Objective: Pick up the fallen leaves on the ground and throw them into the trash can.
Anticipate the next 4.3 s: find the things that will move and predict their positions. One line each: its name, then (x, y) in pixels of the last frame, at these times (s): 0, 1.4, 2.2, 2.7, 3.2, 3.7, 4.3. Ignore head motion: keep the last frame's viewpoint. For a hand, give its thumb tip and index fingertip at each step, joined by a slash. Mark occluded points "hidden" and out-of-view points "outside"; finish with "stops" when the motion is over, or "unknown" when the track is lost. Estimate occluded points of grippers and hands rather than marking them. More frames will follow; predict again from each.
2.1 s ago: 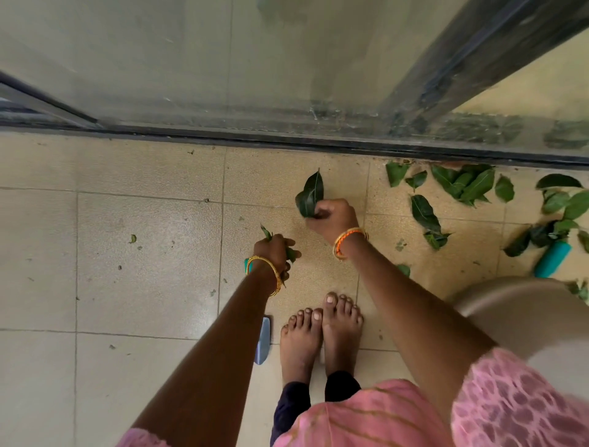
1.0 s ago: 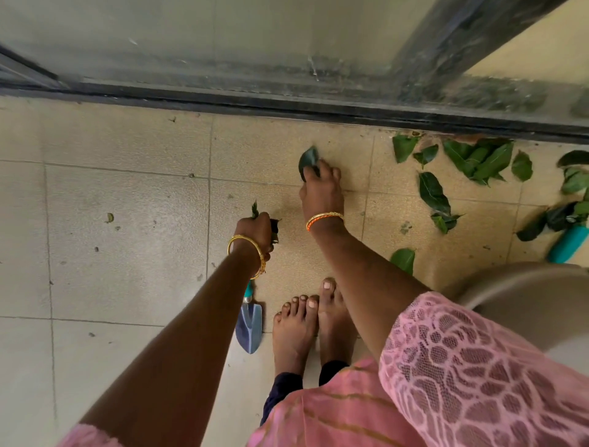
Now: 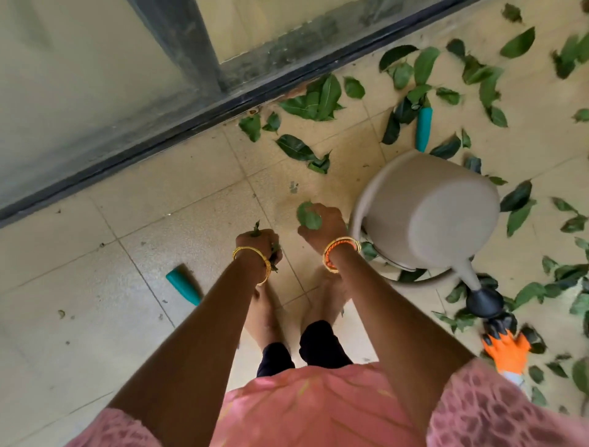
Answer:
bunch of green leaves: (269, 247) (298, 226) (286, 197) (263, 185) (263, 177) (242, 169) (234, 160)
dark green leaf sprig: (300, 151) (300, 151) (300, 151) (297, 148) (284, 158) hidden hidden
small pair of green leaves: (255, 125) (255, 125) (255, 125) (255, 125) (255, 125) (255, 125) (262, 137)
left hand: (270, 240)/(276, 236) (315, 211)/(301, 231) (292, 176)/(295, 195) (263, 171)/(264, 180) (261, 151)/(268, 164) (241, 155)/(247, 163) (237, 143)/(242, 152)
right hand: (299, 230)/(308, 211) (305, 233)/(303, 210) (320, 183)/(325, 175) (295, 149)/(329, 157) (289, 164)/(287, 154) (277, 144)/(275, 136) (272, 139)/(266, 129)

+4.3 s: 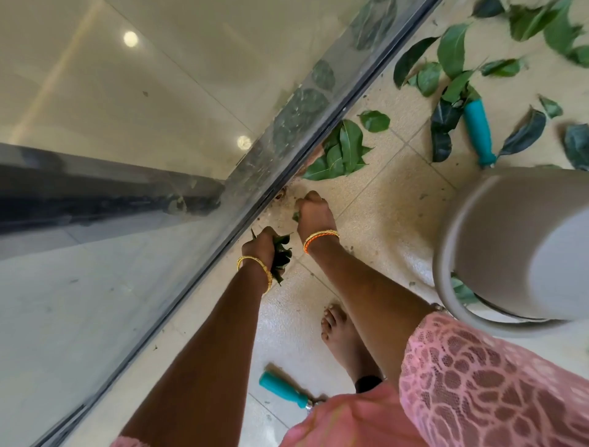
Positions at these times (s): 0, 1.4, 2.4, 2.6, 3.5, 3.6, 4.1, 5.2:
bunch of green leaves: (280, 255) (316, 239) (321, 229) (316, 233) (397, 294) (418, 315) (513, 370) (400, 381)
grey watering can: (525, 244) (525, 244) (525, 244) (525, 244) (525, 244) (525, 244) (544, 243) (423, 251)
left hand: (276, 238)/(285, 243) (316, 208)/(316, 222) (318, 208)/(312, 216) (312, 212)/(304, 221) (425, 243)/(403, 264) (453, 261)/(430, 278) (513, 314)/(524, 342) (402, 324)/(411, 352)
right hand: (309, 214)/(299, 205) (371, 161)/(360, 153) (324, 150)/(357, 111) (326, 154)/(340, 130) (422, 268)/(423, 240) (452, 287)/(450, 245) (557, 325)/(554, 308) (523, 316)/(518, 302)

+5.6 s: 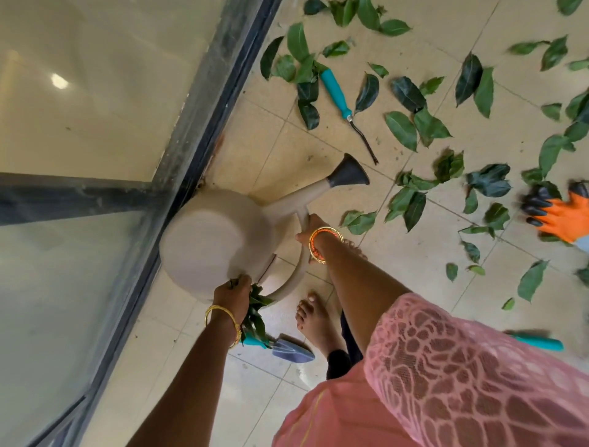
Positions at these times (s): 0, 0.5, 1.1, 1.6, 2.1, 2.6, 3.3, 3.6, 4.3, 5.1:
bunch of green leaves: (255, 312) (277, 299) (333, 286) (393, 269) (431, 230) (382, 186) (424, 203) (437, 207) (381, 189) (437, 182)
grey watering can: (224, 244) (275, 196) stops
long green leaf sprig: (409, 198) (409, 198) (409, 198) (409, 198) (409, 198) (411, 190) (436, 195) hidden hidden hidden
left hand: (248, 274)/(254, 290) (281, 265)/(284, 277) (340, 264)/(338, 275) (403, 229)/(391, 248) (444, 190)/(429, 210) (390, 163)/(390, 170) (453, 175)/(425, 191) (479, 172)/(457, 195) (392, 166)/(371, 173) (465, 150)/(424, 168)
right hand: (297, 238)/(305, 226) (349, 246)/(348, 232) (371, 238)/(361, 226) (406, 254)/(392, 247) (430, 206)/(430, 205) (398, 193)/(421, 200) (440, 200)/(435, 200) (450, 192)/(441, 185) (392, 173)/(413, 171) (456, 166)/(464, 153)

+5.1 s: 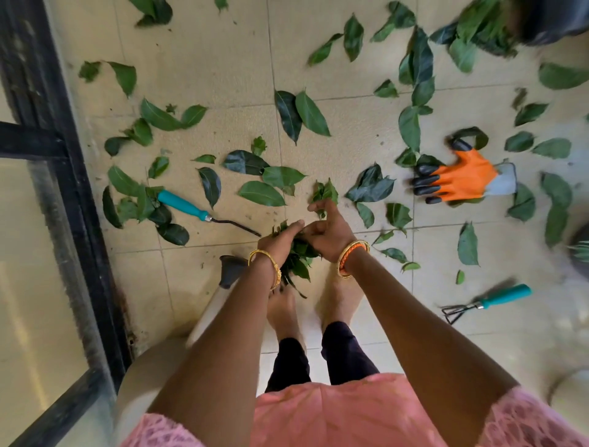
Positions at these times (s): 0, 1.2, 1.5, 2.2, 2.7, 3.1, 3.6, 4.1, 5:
bunch of green leaves: (298, 255) (300, 243) (299, 259) (267, 283) (326, 282) (369, 279) (350, 256) (343, 257) (358, 296)
crumpled green leaves: (324, 194) (318, 212) hidden hidden hidden hidden hidden hidden hidden
left hand: (300, 220)/(286, 240) (313, 207)/(291, 223) (304, 225)/(292, 243) (267, 259)/(259, 268) (333, 263)/(332, 269) (383, 254)/(365, 256) (352, 231)/(349, 239) (349, 233)/(343, 234) (363, 279)/(357, 285)
right hand: (303, 236)/(306, 216) (315, 214)/(319, 208) (310, 247)/(302, 240) (307, 243)/(318, 236) (331, 265)/(330, 264) (385, 250)/(387, 252) (365, 218)/(390, 207) (388, 224)/(386, 218) (378, 283)/(382, 267)

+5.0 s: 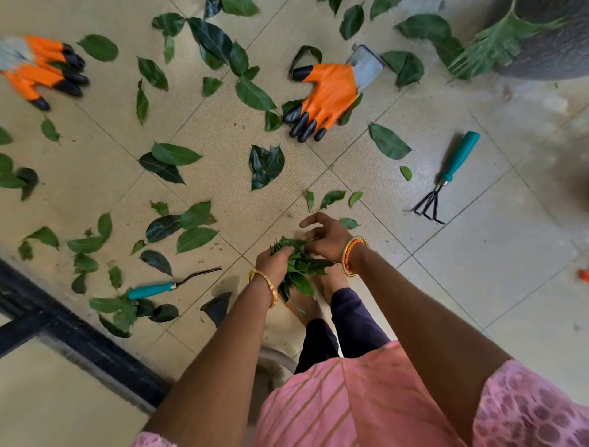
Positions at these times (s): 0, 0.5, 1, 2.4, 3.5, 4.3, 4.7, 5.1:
bunch of green leaves: (299, 267) (276, 253) (275, 249) (282, 251) (349, 226) (355, 181) (342, 182) (332, 186)
oval green leaf: (388, 141) (388, 141) (388, 141) (388, 141) (388, 141) (388, 141) (385, 139) (370, 150)
left hand: (293, 251)/(296, 257) (276, 226)/(272, 237) (276, 226)/(276, 235) (296, 230)/(298, 238) (358, 208)/(356, 211) (355, 155)/(354, 161) (343, 158)/(341, 165) (339, 156)/(328, 168)
right hand: (307, 245)/(303, 229) (309, 203)/(336, 189) (307, 202)/(302, 202) (352, 227)/(351, 228) (361, 205)/(365, 190) (403, 174)/(412, 166) (382, 160)/(382, 159) (376, 159)/(379, 146)

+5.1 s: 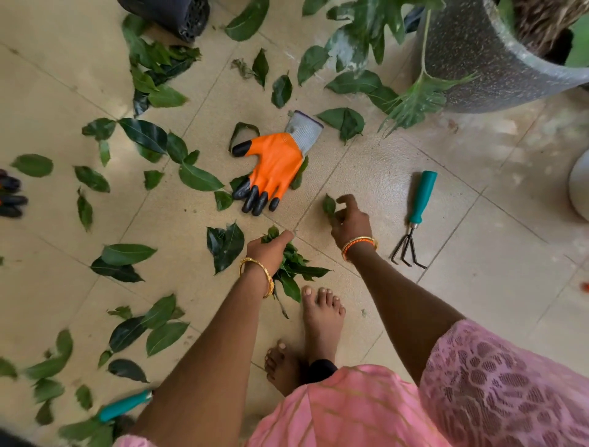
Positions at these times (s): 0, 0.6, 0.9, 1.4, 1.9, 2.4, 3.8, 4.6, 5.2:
bunch of green leaves: (292, 265) outside hidden hidden hidden hidden hidden outside outside
left hand: (292, 231)/(283, 247) (73, 442)/(159, 404) unknown
right hand: (337, 218)/(337, 203) (155, 378)/(120, 414) unknown

